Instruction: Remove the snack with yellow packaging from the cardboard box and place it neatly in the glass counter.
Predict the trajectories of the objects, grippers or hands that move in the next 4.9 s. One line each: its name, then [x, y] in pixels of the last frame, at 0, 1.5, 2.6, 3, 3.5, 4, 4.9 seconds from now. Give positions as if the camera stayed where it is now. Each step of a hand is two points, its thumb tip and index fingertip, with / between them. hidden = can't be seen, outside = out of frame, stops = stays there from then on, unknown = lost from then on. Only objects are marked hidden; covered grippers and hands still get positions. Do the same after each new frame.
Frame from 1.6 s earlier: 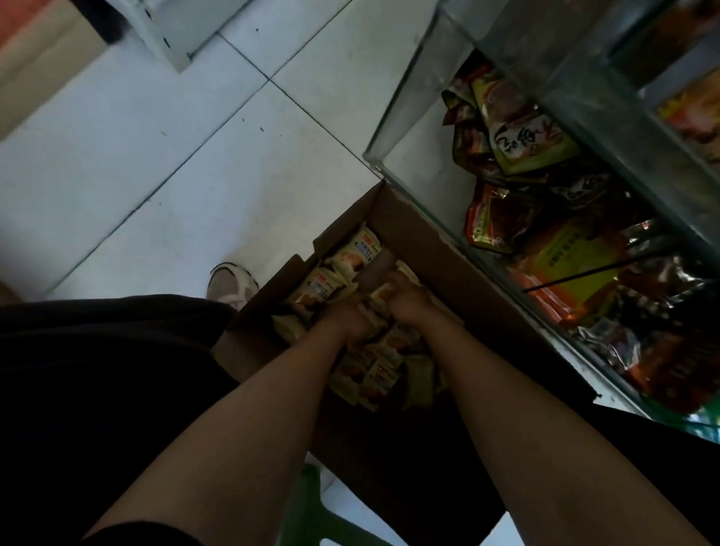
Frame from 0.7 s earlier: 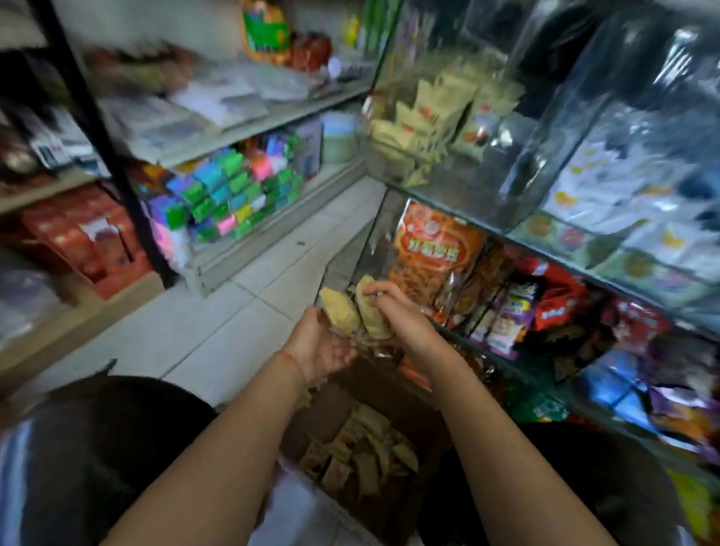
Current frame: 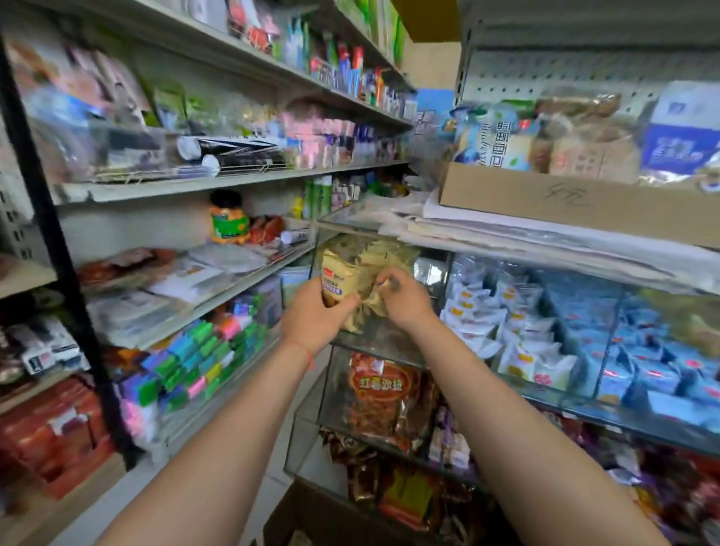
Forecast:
yellow snack packet: [339, 278] [358, 274] [350, 293] stops
left hand: [361, 295]/[345, 297] [363, 284]/[344, 280] [359, 307]/[354, 294] [359, 306]/[354, 293] [358, 306]/[354, 293] [326, 399]/[314, 405] outside
right hand: [381, 285]/[373, 285] [390, 277]/[382, 278] [397, 299]/[402, 299] [389, 302]/[396, 303] [385, 305]/[404, 297] [345, 388]/[346, 392] outside

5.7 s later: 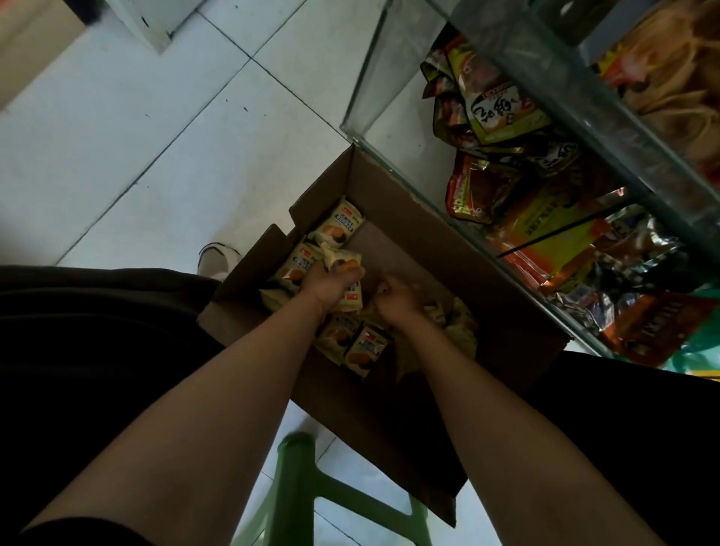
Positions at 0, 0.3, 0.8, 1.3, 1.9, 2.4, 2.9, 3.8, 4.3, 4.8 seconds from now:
yellow snack packet: [344, 281] [342, 280] [378, 239] hidden hidden hidden hidden hidden hidden hidden
yellow snack packet: [396, 288] [396, 285] [444, 229] hidden hidden hidden hidden hidden hidden hidden
left hand: [362, 267]/[335, 264] [359, 263]/[334, 261] [414, 202]/[426, 220] unknown
right hand: [375, 291]/[375, 281] [377, 294]/[376, 292] [423, 248]/[474, 182] unknown

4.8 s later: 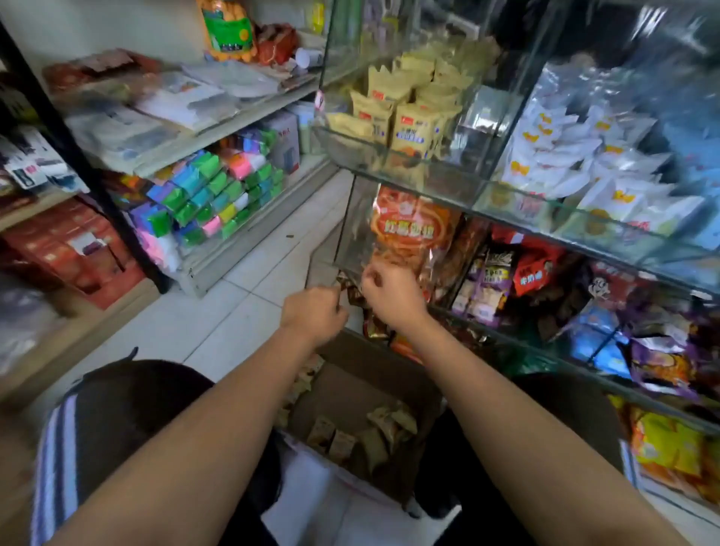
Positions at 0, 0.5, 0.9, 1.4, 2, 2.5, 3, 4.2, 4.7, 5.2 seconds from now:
yellow snack packet: [374, 447] [369, 448] [355, 425] [353, 310] [399, 123] [409, 123] [402, 130] hidden hidden hidden
left hand: [346, 303]/[335, 303] [339, 409]/[331, 414] [337, 410]/[334, 416] [341, 299]/[349, 308] [402, 80]/[395, 78] [370, 127]/[373, 132] [378, 132]/[375, 130] [300, 372]/[297, 375] [300, 404]/[299, 390] [308, 396]/[305, 386]
right hand: [367, 277]/[365, 284] [363, 440]/[363, 435] [345, 440]/[350, 432] [360, 302]/[344, 283] [380, 116]/[387, 131] [406, 133]/[431, 100] [400, 145]/[409, 125] [326, 374]/[322, 370] [307, 369]/[304, 360] [313, 362]/[314, 360]

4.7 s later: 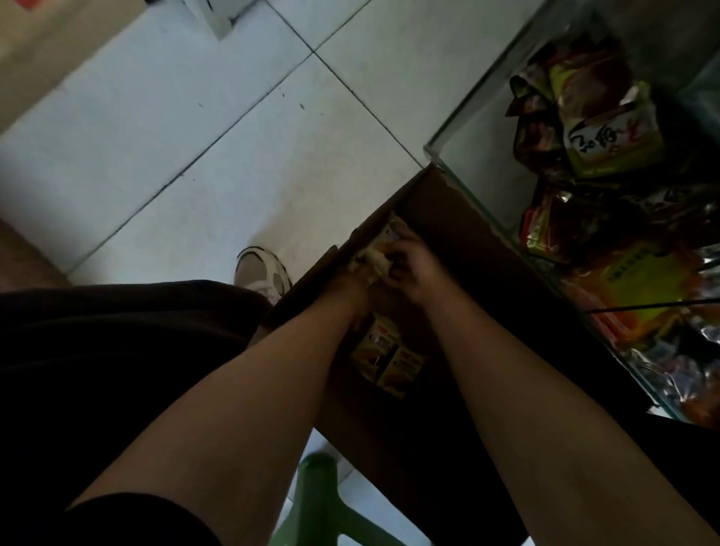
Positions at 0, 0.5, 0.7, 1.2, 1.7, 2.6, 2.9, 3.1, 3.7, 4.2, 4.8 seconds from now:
yellow snack packet: [382, 244] [404, 259] [429, 272] hidden hidden hidden hidden hidden hidden hidden hidden
left hand: [364, 299]/[365, 268] [378, 290]/[376, 265] [387, 299]/[387, 275] unknown
right hand: [389, 251]/[387, 229] [403, 243]/[406, 242] [428, 260]/[429, 253] unknown

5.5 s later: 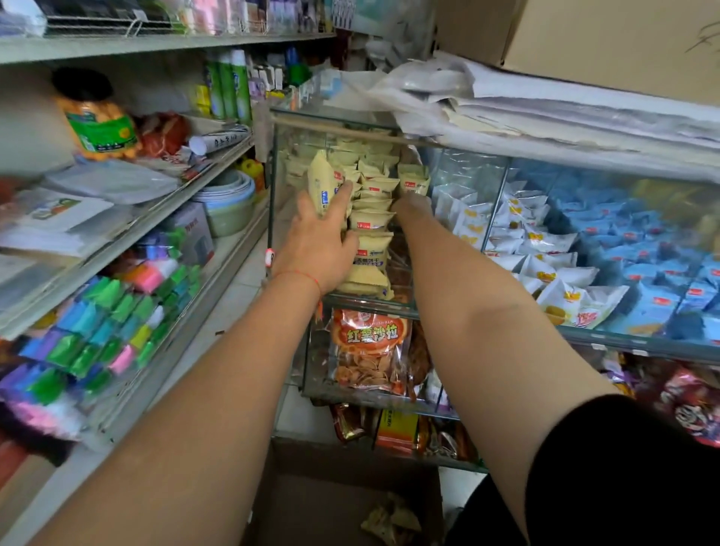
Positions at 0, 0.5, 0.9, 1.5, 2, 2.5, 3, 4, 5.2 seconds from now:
yellow snack packet: [322, 184] [323, 183] [324, 181] [357, 185] [410, 195] [418, 204] [414, 197] [410, 193] [410, 193]
yellow snack packet: hidden hidden hidden hidden hidden hidden hidden outside [336, 520]
left hand: [351, 226]/[345, 177] [350, 227]/[345, 177] [351, 221]/[350, 175] [371, 205]/[323, 131] [352, 248]/[342, 224] [353, 245]/[338, 228] [353, 244]/[337, 229] [334, 437]/[312, 434] outside
right hand: [397, 206]/[401, 200] [400, 212]/[392, 195] [416, 189]/[411, 192] [401, 217]/[355, 185] [414, 199]/[410, 185] [402, 234]/[403, 217] [384, 224]/[393, 207] [338, 401]/[340, 411] outside/[328, 545]

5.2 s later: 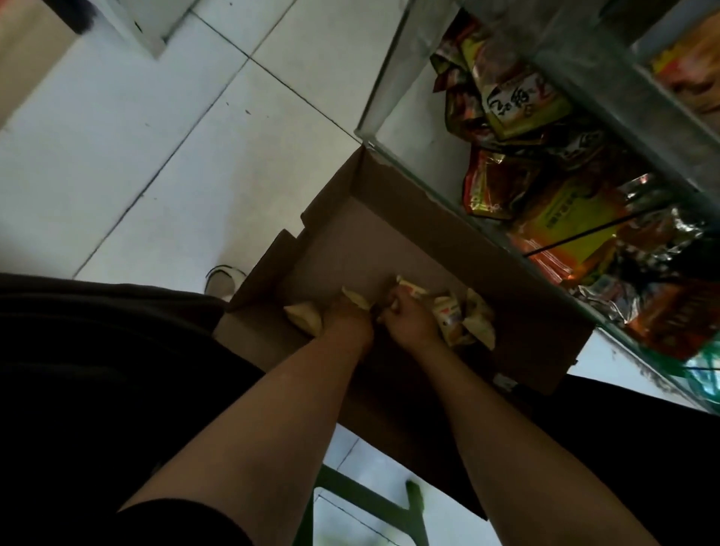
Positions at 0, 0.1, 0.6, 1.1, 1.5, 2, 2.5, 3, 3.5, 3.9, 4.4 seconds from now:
yellow snack packet: [354, 299] [354, 300] [373, 267] hidden hidden hidden hidden hidden hidden hidden hidden
yellow snack packet: [405, 292] [411, 288] [419, 302] hidden hidden hidden hidden hidden hidden hidden hidden
left hand: [360, 332]/[355, 307] [365, 325]/[355, 303] [387, 279]/[383, 232] unknown
right hand: [381, 311]/[385, 309] [390, 310]/[394, 305] [412, 295]/[418, 248] unknown

